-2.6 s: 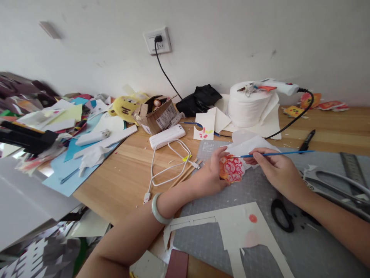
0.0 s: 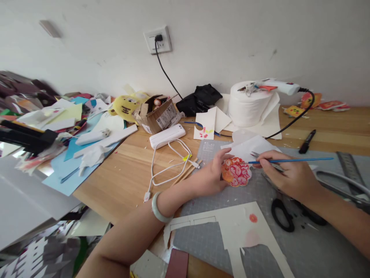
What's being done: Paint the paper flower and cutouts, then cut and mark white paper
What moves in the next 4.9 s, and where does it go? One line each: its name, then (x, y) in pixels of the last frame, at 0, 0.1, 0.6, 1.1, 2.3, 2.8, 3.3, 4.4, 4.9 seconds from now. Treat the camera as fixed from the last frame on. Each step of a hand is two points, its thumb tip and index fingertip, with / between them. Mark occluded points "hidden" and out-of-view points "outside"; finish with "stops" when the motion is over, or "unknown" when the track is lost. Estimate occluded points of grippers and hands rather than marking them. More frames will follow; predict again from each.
blue paintbrush: (287, 161) (286, 160) (283, 155) (284, 166) (292, 174) (290, 169) (282, 152) (283, 158) (288, 162)
left hand: (231, 185)/(232, 149) (231, 185)/(232, 149) (231, 185)/(233, 149) (230, 185)/(232, 149) (229, 184)/(234, 152) (228, 182)/(236, 155) (228, 183)/(234, 154) (228, 182)/(238, 155) (237, 187)/(223, 146)
right hand: (261, 160)/(257, 164) (261, 159)/(256, 165) (260, 154)/(255, 159) (259, 163)/(253, 162) (262, 167)/(256, 168) (262, 165)/(256, 166) (258, 153)/(256, 158) (256, 159)/(251, 164) (258, 161)/(255, 164)

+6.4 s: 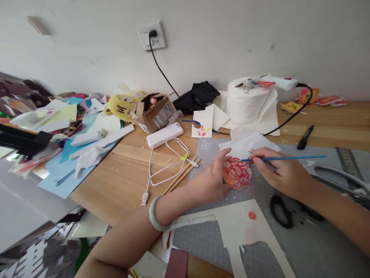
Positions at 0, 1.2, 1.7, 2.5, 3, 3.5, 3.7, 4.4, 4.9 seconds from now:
blue paintbrush: (280, 158) (282, 158) (286, 152) (293, 159) (287, 149) (291, 148) (289, 148) (292, 156) (284, 161)
left hand: (233, 188)/(229, 149) (231, 183)/(238, 152) (235, 188)/(231, 150) (231, 185)/(235, 153) (231, 185)/(235, 153) (230, 185)/(234, 153) (230, 185)/(234, 153) (237, 189)/(228, 150) (238, 190)/(228, 151)
right hand: (255, 159)/(250, 162) (254, 161)/(247, 164) (257, 155)/(252, 161) (264, 159)/(259, 162) (259, 155)/(255, 162) (264, 151)/(259, 158) (262, 151)/(259, 157) (263, 156)/(259, 160) (257, 158)/(251, 159)

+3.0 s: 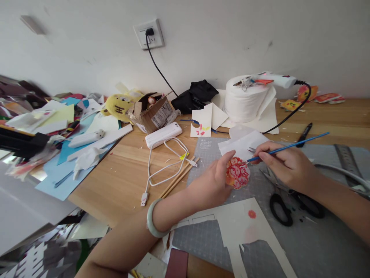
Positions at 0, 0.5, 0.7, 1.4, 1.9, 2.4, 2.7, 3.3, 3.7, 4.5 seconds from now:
red and orange paper flower: (237, 174) (237, 173) (237, 173) (235, 172) (235, 173) (236, 173) (238, 174) (235, 169) (235, 166) (247, 181)
blue paintbrush: (286, 148) (290, 146) (288, 146) (291, 155) (283, 159) (287, 159) (283, 160) (295, 190) (275, 204) (301, 172)
left hand: (230, 184)/(234, 152) (229, 184)/(233, 152) (230, 184)/(233, 152) (236, 188)/(227, 149) (238, 189)/(227, 150) (234, 186)/(232, 150) (230, 184)/(234, 152) (237, 186)/(226, 145) (238, 185)/(224, 143) (245, 202)/(230, 145)
right hand: (258, 153)/(254, 160) (263, 150)/(258, 156) (261, 149)/(258, 156) (262, 155)/(258, 159) (256, 157)/(250, 158) (258, 159)/(252, 163) (254, 160)/(248, 163) (258, 177)/(246, 172) (254, 190)/(238, 184) (268, 172)/(262, 174)

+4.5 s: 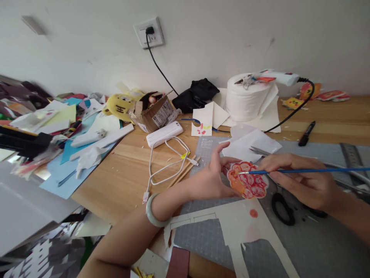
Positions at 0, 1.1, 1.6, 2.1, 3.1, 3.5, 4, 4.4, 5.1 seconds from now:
red and orange paper flower: (248, 180) (260, 197) (259, 194) (257, 192) (255, 188) (251, 183) (251, 182) (250, 182) (248, 180)
blue paintbrush: (304, 171) (280, 153) (283, 151) (281, 152) (286, 149) (289, 148) (290, 155) (299, 162) (299, 166)
left hand: (246, 201)/(232, 144) (254, 227)/(242, 152) (255, 227)/(240, 151) (256, 224)/(241, 150) (250, 215)/(241, 151) (253, 209)/(239, 150) (251, 207)/(240, 151) (251, 207)/(240, 150) (252, 204)/(238, 149)
right hand: (270, 171)/(264, 173) (270, 160)/(267, 167) (272, 158)/(271, 165) (269, 158)/(268, 165) (271, 153)/(271, 161) (268, 156)/(265, 161) (266, 163)/(261, 171) (265, 172)/(260, 175) (264, 175)/(260, 179)

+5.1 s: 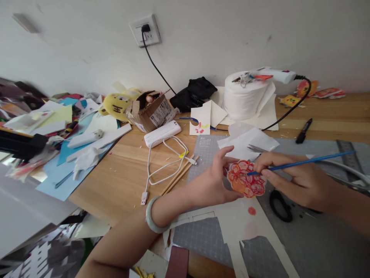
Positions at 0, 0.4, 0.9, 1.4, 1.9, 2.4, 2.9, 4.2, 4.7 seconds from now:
red and orange paper flower: (246, 178) (246, 178) (246, 178) (246, 177) (244, 176) (244, 176) (241, 172) stops
blue paintbrush: (296, 164) (295, 167) (294, 169) (301, 167) (303, 169) (305, 173) (304, 176) (303, 174) (296, 171)
left hand: (250, 202)/(236, 147) (248, 203)/(236, 148) (249, 201)/(234, 147) (249, 200)/(235, 144) (248, 199)/(234, 146) (248, 199)/(235, 147) (244, 191)/(237, 148) stops

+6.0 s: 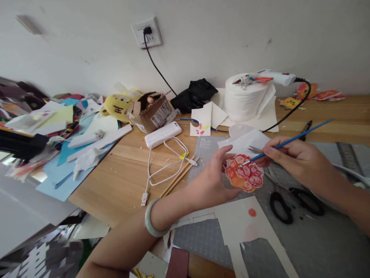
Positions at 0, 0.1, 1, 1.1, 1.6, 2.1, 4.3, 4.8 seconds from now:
red and orange paper flower: (244, 173) (244, 173) (242, 169) (243, 169) (242, 170) (242, 170) (255, 187) (244, 173)
blue paintbrush: (286, 143) (290, 141) (292, 155) (294, 155) (297, 152) (299, 151) (288, 147) (322, 164)
left hand: (245, 193)/(234, 147) (245, 193)/(233, 147) (243, 189)/(226, 145) (243, 190)/(225, 145) (243, 191)/(226, 146) (242, 190)/(226, 146) (254, 213)/(242, 157) (244, 192)/(232, 150)
right hand: (262, 148)/(264, 154) (265, 147)/(266, 154) (267, 162)/(262, 162) (266, 163)/(263, 163) (271, 159)/(265, 158) (273, 161)/(267, 162) (270, 157)/(267, 161) (324, 166)/(316, 167)

